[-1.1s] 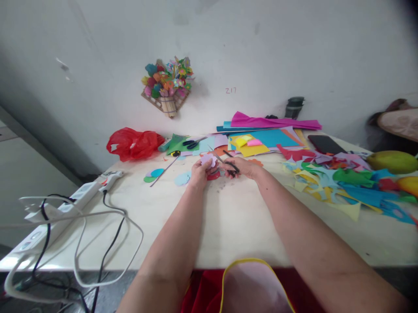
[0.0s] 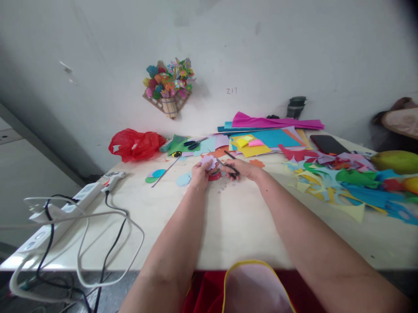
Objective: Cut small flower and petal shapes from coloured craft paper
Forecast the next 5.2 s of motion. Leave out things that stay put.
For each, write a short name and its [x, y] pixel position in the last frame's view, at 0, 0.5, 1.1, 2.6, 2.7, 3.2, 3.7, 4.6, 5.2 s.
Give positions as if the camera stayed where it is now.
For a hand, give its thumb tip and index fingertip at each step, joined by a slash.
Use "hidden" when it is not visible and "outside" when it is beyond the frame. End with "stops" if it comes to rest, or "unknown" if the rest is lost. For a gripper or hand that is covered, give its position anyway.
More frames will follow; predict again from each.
black-handled scissors with silver blades: [227, 165] [227, 165] [226, 165] [227, 165] [227, 165] [228, 165] [228, 165] [231, 151] [231, 152]
lilac paper flower: [209, 162] [209, 162] [209, 162] [208, 160] [208, 161] [207, 160] [208, 160] [217, 163] [220, 168]
left hand: [214, 158]/[210, 157] [214, 158]/[209, 157] [214, 159]/[210, 158] [214, 160]/[210, 159] [214, 160]/[210, 159] [214, 160]/[210, 159] [214, 160]/[210, 159] [221, 165]/[219, 162] [223, 164]/[217, 167]
right hand: [217, 170]/[224, 172] [217, 170]/[225, 172] [220, 174]/[224, 171] [220, 172]/[227, 171] [219, 172]/[227, 171] [220, 173]/[228, 173] [220, 171]/[226, 171] [221, 159]/[227, 153] [222, 161]/[227, 156]

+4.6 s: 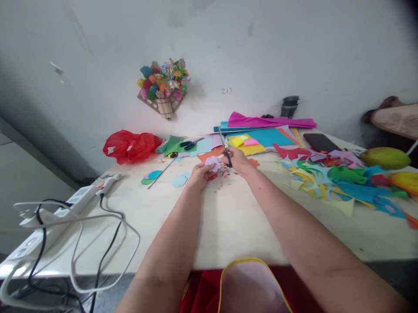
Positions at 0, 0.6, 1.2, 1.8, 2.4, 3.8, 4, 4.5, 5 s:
black-handled scissors with silver blades: [226, 151] [226, 152] [221, 163] stops
left hand: [216, 165]/[214, 162] [218, 164]/[212, 168] [212, 158]/[206, 163] stops
right hand: [216, 159]/[222, 153] [217, 161]/[222, 156] [213, 172]/[221, 172] [214, 172]/[220, 172] [214, 174]/[219, 172] [211, 174]/[215, 172] stops

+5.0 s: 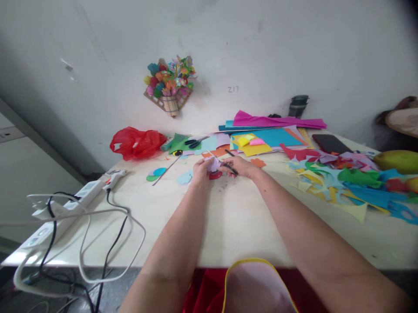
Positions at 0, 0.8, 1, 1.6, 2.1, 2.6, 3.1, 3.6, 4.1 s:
black-handled scissors with silver blades: [223, 163] [230, 154] [232, 151] [233, 152] [233, 152] [229, 155] [225, 160] stops
lilac paper flower: [214, 164] [216, 164] [219, 166] [224, 169] [222, 162] [215, 161] [211, 158] stops
left hand: [216, 156]/[210, 159] [220, 158]/[217, 160] [225, 161]/[220, 164] [233, 168]/[221, 162] [227, 164]/[221, 163] [221, 159]/[217, 159] [216, 155]/[211, 156] stops
right hand: [215, 173]/[221, 170] [223, 164]/[226, 158] [226, 161]/[227, 154] [226, 162]/[228, 155] [228, 161]/[228, 154] [222, 164]/[225, 159] [216, 167]/[222, 168] stops

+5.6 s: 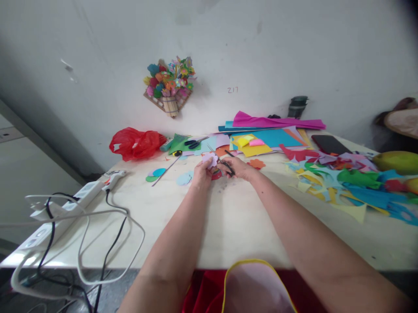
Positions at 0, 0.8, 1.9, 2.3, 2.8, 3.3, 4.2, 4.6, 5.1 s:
black-handled scissors with silver blades: [222, 162] [228, 162] stops
right hand: [211, 168]/[221, 168] [220, 167]/[229, 170] [220, 168]/[228, 171] [221, 170]/[226, 172] [222, 170]/[227, 172] [221, 169]/[227, 172] [221, 172]/[225, 172] stops

